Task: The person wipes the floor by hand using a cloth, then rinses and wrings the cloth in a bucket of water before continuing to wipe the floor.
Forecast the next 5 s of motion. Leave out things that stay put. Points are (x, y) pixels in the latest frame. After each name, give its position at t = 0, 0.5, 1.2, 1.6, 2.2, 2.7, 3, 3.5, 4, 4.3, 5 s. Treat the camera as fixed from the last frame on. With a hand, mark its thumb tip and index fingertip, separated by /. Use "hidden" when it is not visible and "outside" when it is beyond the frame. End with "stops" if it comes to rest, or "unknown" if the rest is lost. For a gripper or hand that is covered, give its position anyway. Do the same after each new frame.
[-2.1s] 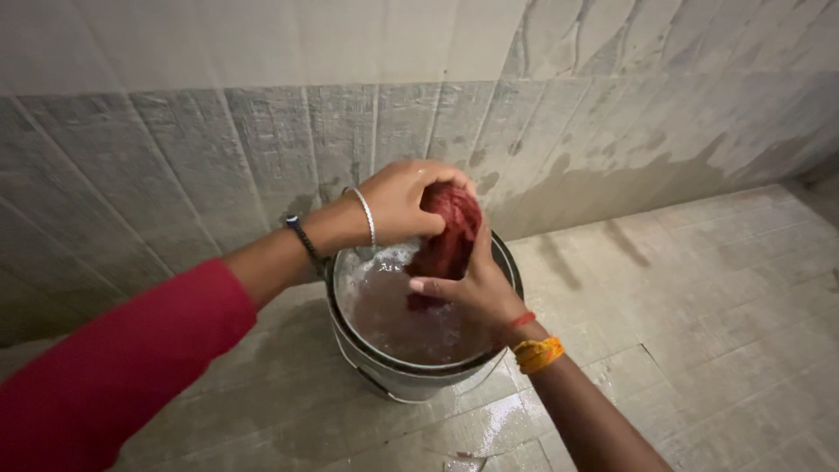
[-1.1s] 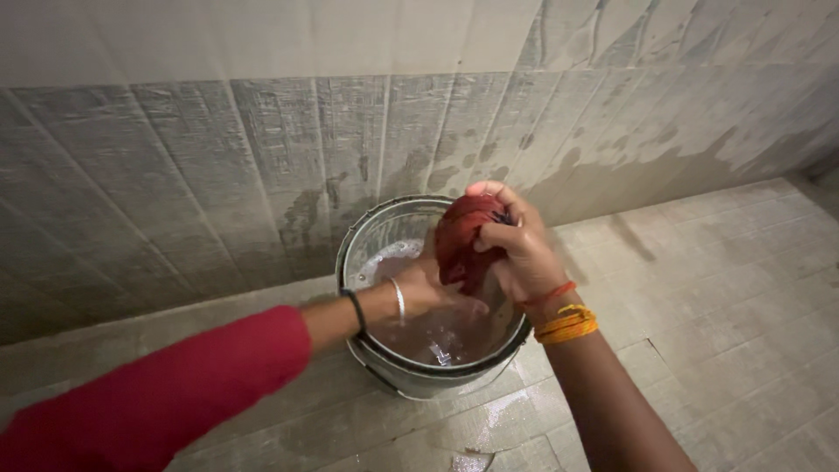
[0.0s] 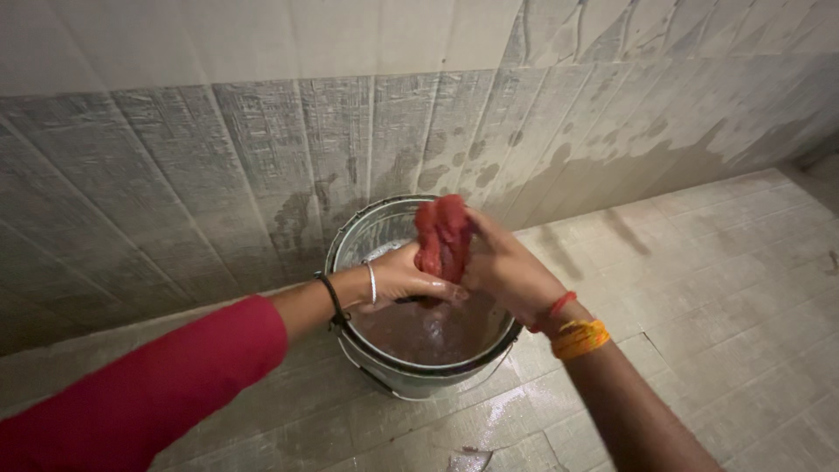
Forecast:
red cloth: (443, 239) (441, 268) (444, 275) (449, 268) (446, 263) (533, 205) (699, 252) (808, 358) (749, 292) (707, 306) (663, 265)
left hand: (452, 291)/(459, 265) (458, 276)/(463, 292) (430, 279)/(434, 271) (443, 258)/(439, 245) (435, 251)/(433, 246) (518, 242)/(522, 210) (692, 255)/(670, 240) (693, 349)/(660, 320) (621, 347)/(624, 293) (626, 346)/(624, 284) (618, 344)/(621, 285)
right hand: (464, 268)/(453, 214) (472, 261)/(456, 211) (437, 279)/(443, 272) (433, 279)/(438, 282) (434, 286)/(438, 286) (561, 215)/(555, 184) (716, 289)/(704, 249) (835, 335)/outside (773, 341)/(756, 343) (702, 328)/(721, 304) (638, 281)/(661, 260)

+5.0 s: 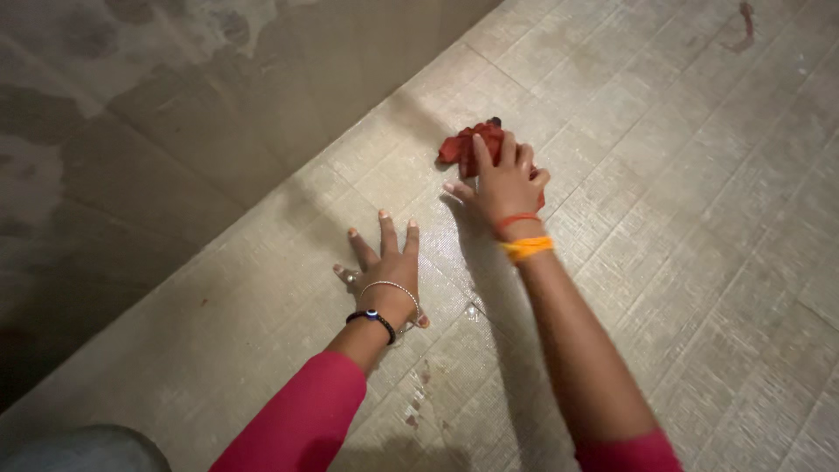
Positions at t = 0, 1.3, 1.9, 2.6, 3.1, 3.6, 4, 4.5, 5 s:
red cloth: (480, 149) (388, 152) (695, 186) (483, 279) (483, 273) (430, 324) (729, 347) (697, 346) (675, 303)
left hand: (421, 328)/(414, 225) (422, 326)/(412, 239) (422, 325)/(412, 224) (415, 372)/(386, 287) (410, 408)/(405, 304) (414, 407)/(393, 292) (408, 405)/(427, 302) (413, 405)/(432, 307) (410, 406)/(429, 309)
right hand: (452, 192)/(477, 141) (382, 158)/(380, 147) (679, 218)/(698, 180) (493, 289)/(483, 228) (501, 329)/(493, 280) (460, 348)/(433, 309) (742, 394)/(760, 357) (674, 388)/(712, 351) (679, 353)/(694, 315)

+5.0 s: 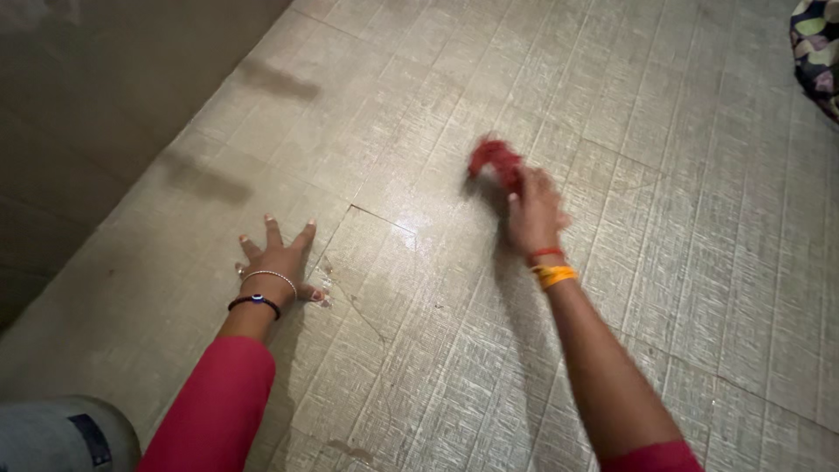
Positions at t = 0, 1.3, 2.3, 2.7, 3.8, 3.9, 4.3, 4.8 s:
red cloth: (499, 161) (598, 150) (591, 164) (450, 155) (636, 186) (677, 225) (571, 178) (224, 250)
left hand: (319, 303)/(314, 223) (320, 303)/(313, 219) (322, 304)/(315, 223) (322, 305)/(315, 224) (314, 309)/(309, 227) (317, 309)/(309, 230) (319, 309)/(308, 229) (196, 269)/(176, 238)
right hand: (512, 197)/(515, 166) (572, 156)/(570, 158) (581, 199)/(594, 175) (432, 187)/(441, 189) (611, 225)/(618, 194) (653, 241)/(669, 224) (551, 209)/(559, 182) (254, 279)/(226, 264)

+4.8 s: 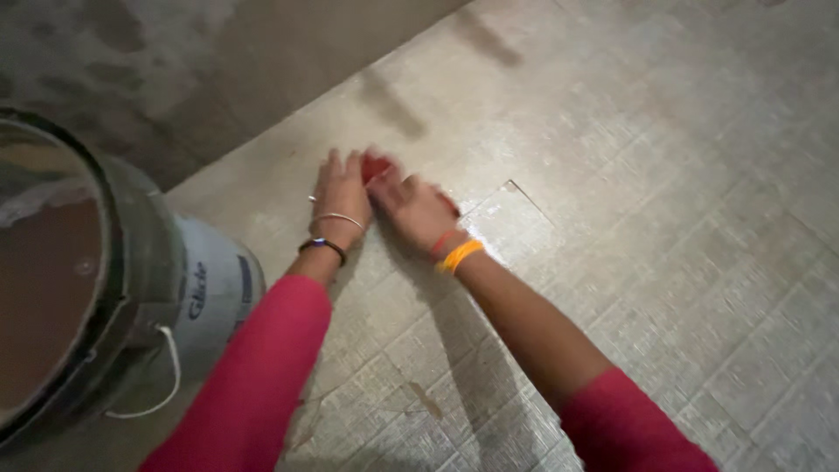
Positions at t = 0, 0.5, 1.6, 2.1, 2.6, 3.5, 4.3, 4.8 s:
red cloth: (383, 174) (403, 181) (421, 347) outside (821, 413) outside (836, 226) outside
left hand: (360, 181)/(357, 148) (344, 222)/(350, 181) (416, 280)/(430, 232) (548, 338)/(579, 305) (571, 333)/(599, 297) (651, 350)/(689, 270) (653, 353)/(699, 276) (658, 348)/(708, 271)
right hand: (395, 210)/(378, 188) (445, 228)/(404, 199) (411, 371)/(402, 340) outside (787, 414)/(820, 413) outside (825, 258)/(821, 240) outside

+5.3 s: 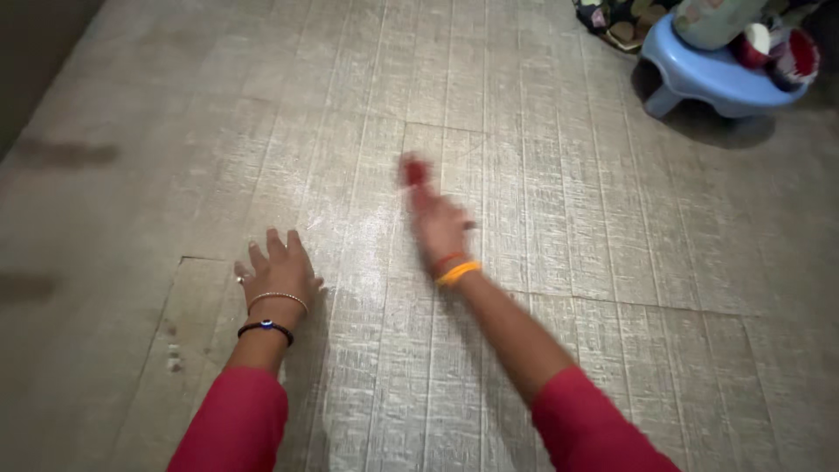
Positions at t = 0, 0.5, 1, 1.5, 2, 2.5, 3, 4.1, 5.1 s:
red cloth: (417, 177) (603, 230) (640, 178) (307, 127) (598, 109) (772, 294) (569, 154) (727, 297) (461, 273)
left hand: (321, 281)/(292, 229) (381, 241)/(372, 194) (389, 228)/(355, 165) (388, 233)/(371, 177) (390, 228)/(373, 158) (385, 226)/(365, 163) (389, 240)/(367, 177) (452, 270)/(466, 220) (436, 310)/(447, 254)
right hand: (421, 207)/(421, 193) (607, 282)/(597, 241) (624, 198)/(652, 175) (327, 151)/(308, 142) (588, 130)/(596, 110) (758, 281)/(784, 305) (555, 159)/(578, 154) (695, 319)/(729, 298) (489, 318)/(463, 290)

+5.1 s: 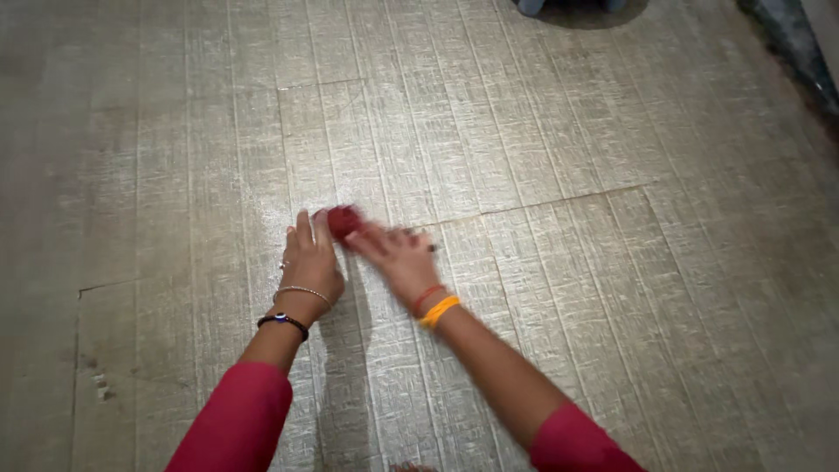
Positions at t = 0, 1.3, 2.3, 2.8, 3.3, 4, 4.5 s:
red cloth: (346, 224) (175, 299) hidden outside outside outside hidden
left hand: (326, 268)/(319, 210) (126, 357)/(76, 315) unknown
right hand: (387, 259)/(354, 240) (205, 348)/(166, 313) unknown

